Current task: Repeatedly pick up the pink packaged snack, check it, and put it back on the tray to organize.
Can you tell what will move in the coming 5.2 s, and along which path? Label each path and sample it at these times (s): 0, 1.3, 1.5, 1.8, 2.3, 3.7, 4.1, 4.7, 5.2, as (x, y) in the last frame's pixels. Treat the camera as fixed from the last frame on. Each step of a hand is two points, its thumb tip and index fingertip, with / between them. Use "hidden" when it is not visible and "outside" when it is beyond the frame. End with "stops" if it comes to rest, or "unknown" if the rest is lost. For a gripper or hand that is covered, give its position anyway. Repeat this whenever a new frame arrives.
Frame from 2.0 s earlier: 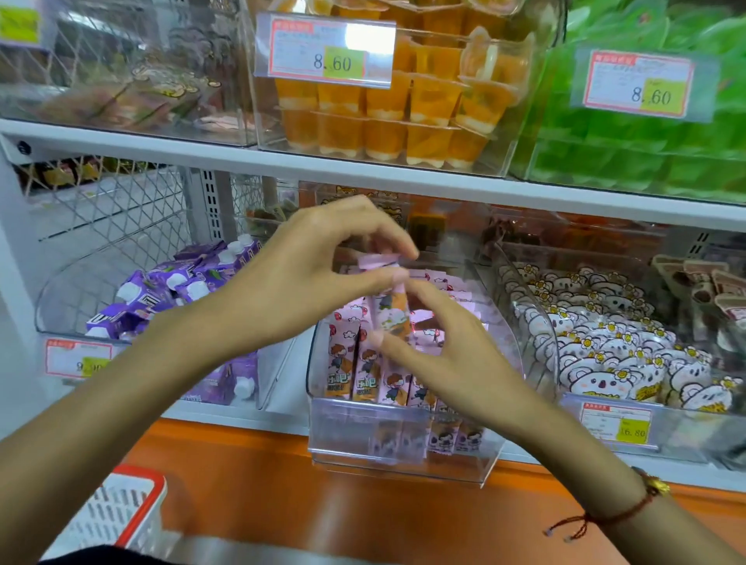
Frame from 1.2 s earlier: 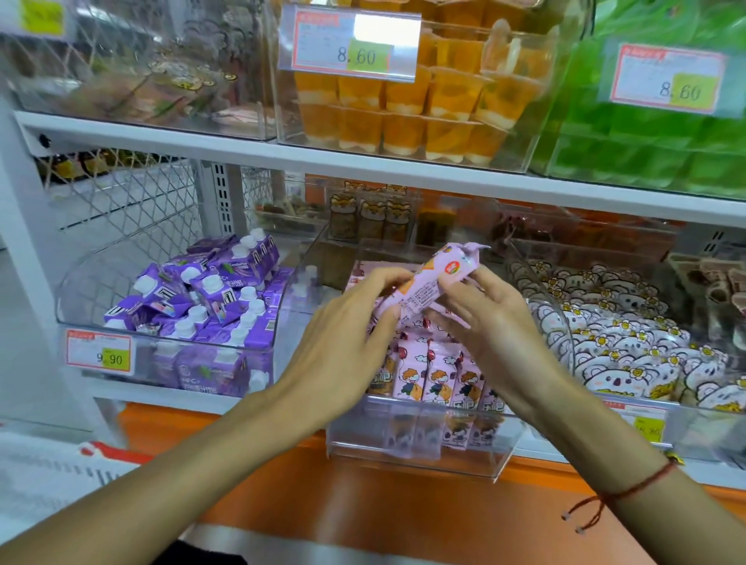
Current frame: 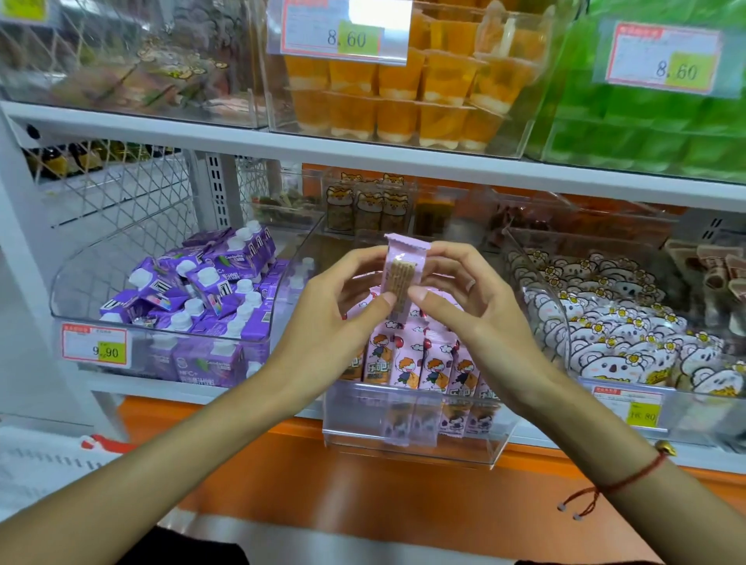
pink cartoon snack packet: (400, 277) (384, 334) (383, 350) (381, 365) stops
pink cartoon snack packet: hidden hidden hidden hidden hidden (425, 277) (402, 296) (418, 273) (415, 303)
left hand: (392, 296)/(408, 252) (395, 316)/(398, 283) (399, 341)/(405, 309) (399, 355)/(398, 329) (352, 308)/(343, 261) (366, 288)/(350, 241) (397, 328)/(398, 274) (413, 304)/(412, 277) (414, 306)/(422, 315)
right hand: (410, 294)/(411, 256) (395, 357)/(399, 321) (400, 373)/(405, 325) (404, 368)/(405, 325) (435, 288)/(414, 283) (473, 254)/(461, 252) (454, 265)/(438, 263) (429, 264)/(434, 243) (429, 268)/(423, 284)

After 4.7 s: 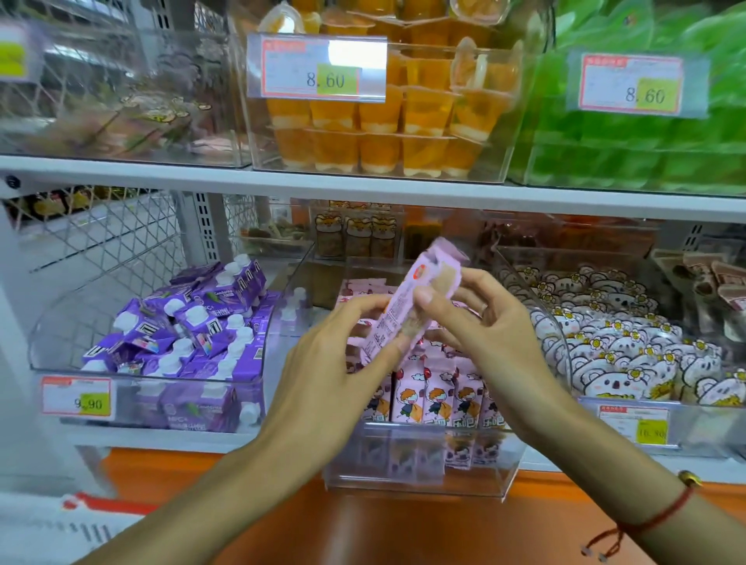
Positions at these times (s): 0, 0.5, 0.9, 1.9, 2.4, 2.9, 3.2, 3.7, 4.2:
pink cartoon snack packet: (411, 303) (411, 333) (412, 325) (386, 302) (365, 265) (388, 267) (390, 266) hidden hidden
left hand: (409, 335)/(405, 307) (410, 336)/(419, 344) (412, 345)/(410, 331) (361, 286)/(358, 251) (357, 287)/(336, 264) (395, 269)/(380, 252) (397, 262)/(393, 248) (400, 281)/(401, 282) (392, 231)/(391, 234)
right hand: (422, 294)/(425, 270) (422, 296)/(417, 311) (425, 301)/(415, 287) (412, 330)/(395, 298) (422, 310)/(427, 283) (391, 371)/(378, 338) (404, 376)/(385, 334) (416, 380)/(408, 369) (418, 371)/(422, 365)

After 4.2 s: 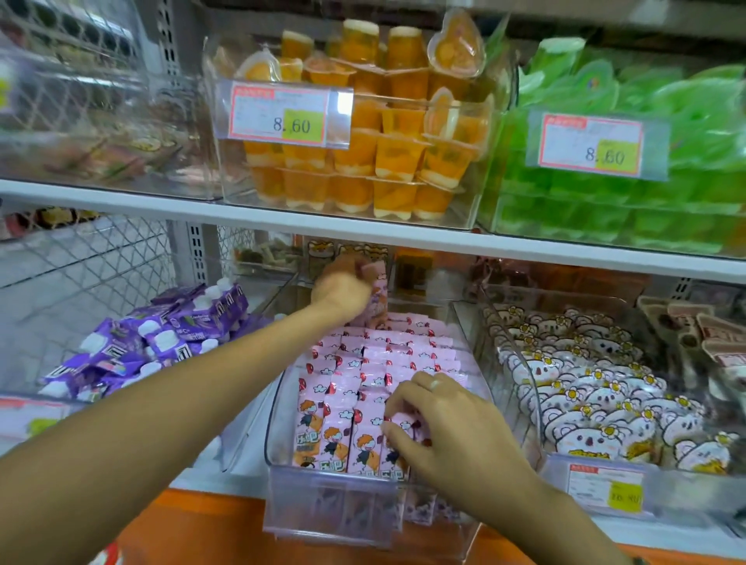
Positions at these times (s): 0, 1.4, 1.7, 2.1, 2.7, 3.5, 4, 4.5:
pink cartoon snack packet: (373, 294) (377, 351) (373, 352) (371, 355) (366, 377) (348, 342) (337, 318) (364, 303)
left hand: (371, 265)/(371, 267) (369, 380)/(373, 345) (378, 392)/(364, 336) (371, 384)/(365, 346) (360, 368)/(379, 363) (345, 350)/(315, 299) (320, 334)/(317, 293) (369, 306)/(367, 277)
right hand: (376, 417)/(382, 410) (386, 346)/(374, 333) (365, 359)/(385, 339) (361, 368)/(376, 339) (369, 360)/(387, 329) (364, 373)/(369, 339) (398, 348)/(414, 340) (355, 420)/(352, 381)

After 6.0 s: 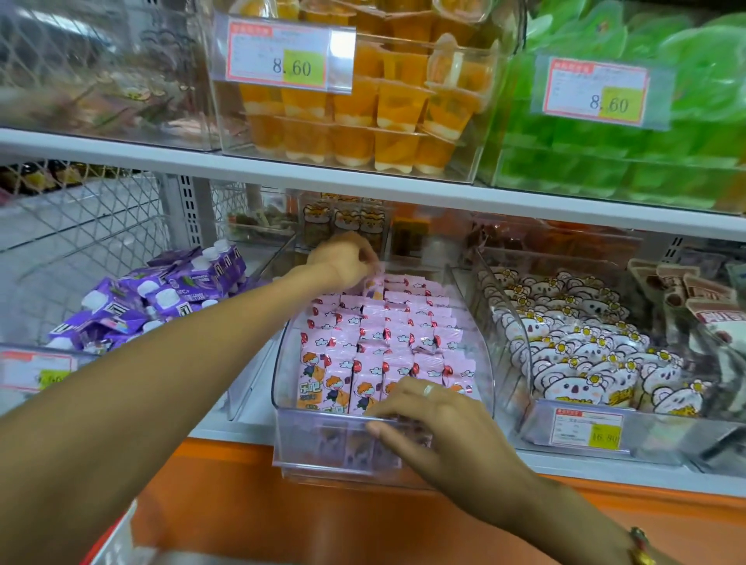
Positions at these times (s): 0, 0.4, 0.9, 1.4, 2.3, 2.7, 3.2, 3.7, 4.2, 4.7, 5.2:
pink cartoon snack packet: (373, 283) (342, 249) (313, 323) (353, 330) (379, 302) (380, 325) (339, 289) (380, 317) (352, 257) (366, 273) (377, 269)
left hand: (380, 263)/(378, 267) (329, 207)/(325, 213) (291, 264)/(299, 263) (346, 337)/(343, 296) (375, 328)/(378, 299) (375, 334)/(390, 340) (362, 327)/(359, 301) (362, 353)/(365, 297) (350, 268)/(347, 239) (373, 272)/(374, 270) (382, 258)/(377, 249)
right hand: (364, 424)/(360, 423) (363, 425)/(360, 415) (335, 365)/(343, 329) (345, 327)/(339, 329) (394, 300)/(382, 289) (386, 306)/(391, 302) (366, 340)/(384, 272) (425, 294)/(410, 293) (372, 377)/(366, 342) (369, 378)/(359, 339) (368, 379)/(358, 339)

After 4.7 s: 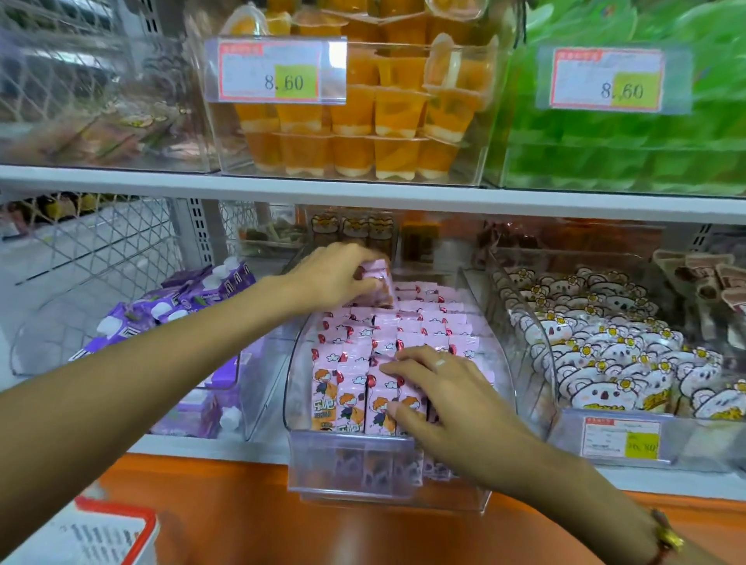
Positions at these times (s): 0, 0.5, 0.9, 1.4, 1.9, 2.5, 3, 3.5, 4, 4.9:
pink cartoon snack packet: hidden hidden hidden hidden (344, 277) (383, 333) (377, 326) (384, 320) (387, 334) (356, 309)
left hand: (382, 281)/(383, 279) (390, 266)/(386, 257) (389, 299)/(375, 313) (381, 300)/(383, 299) (312, 234)/(313, 234) (331, 315)/(344, 288) (375, 345)/(364, 314) (382, 332)/(383, 307) (385, 335)/(385, 322) (360, 324)/(325, 261)
right hand: (383, 394)/(371, 353) (381, 395)/(370, 353) (384, 395)/(370, 354) (369, 422)/(361, 379) (363, 423)/(359, 376) (377, 339)/(374, 332) (388, 330)/(374, 309) (399, 321)/(397, 312) (396, 324)/(399, 297) (387, 340)/(382, 303)

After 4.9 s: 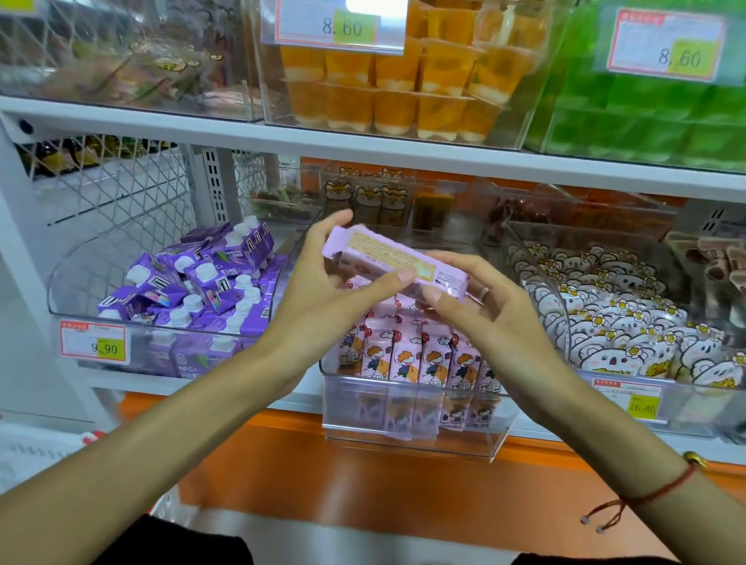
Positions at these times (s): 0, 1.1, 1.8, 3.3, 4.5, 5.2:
pink cartoon snack packet: (396, 263) (396, 249) (413, 252) hidden hidden hidden
pink cartoon snack packet: hidden hidden hidden (409, 267) (432, 267) (434, 297)
left hand: (404, 276)/(365, 217) (400, 250)/(389, 212) (421, 249)/(417, 216) (411, 236)/(411, 235) (433, 299)/(421, 255) (433, 292)/(445, 303)
right hand: (426, 293)/(420, 260) (412, 345)/(399, 311) (412, 350)/(398, 317) (411, 334)/(394, 311) (449, 258)/(422, 255) (441, 276)/(440, 273)

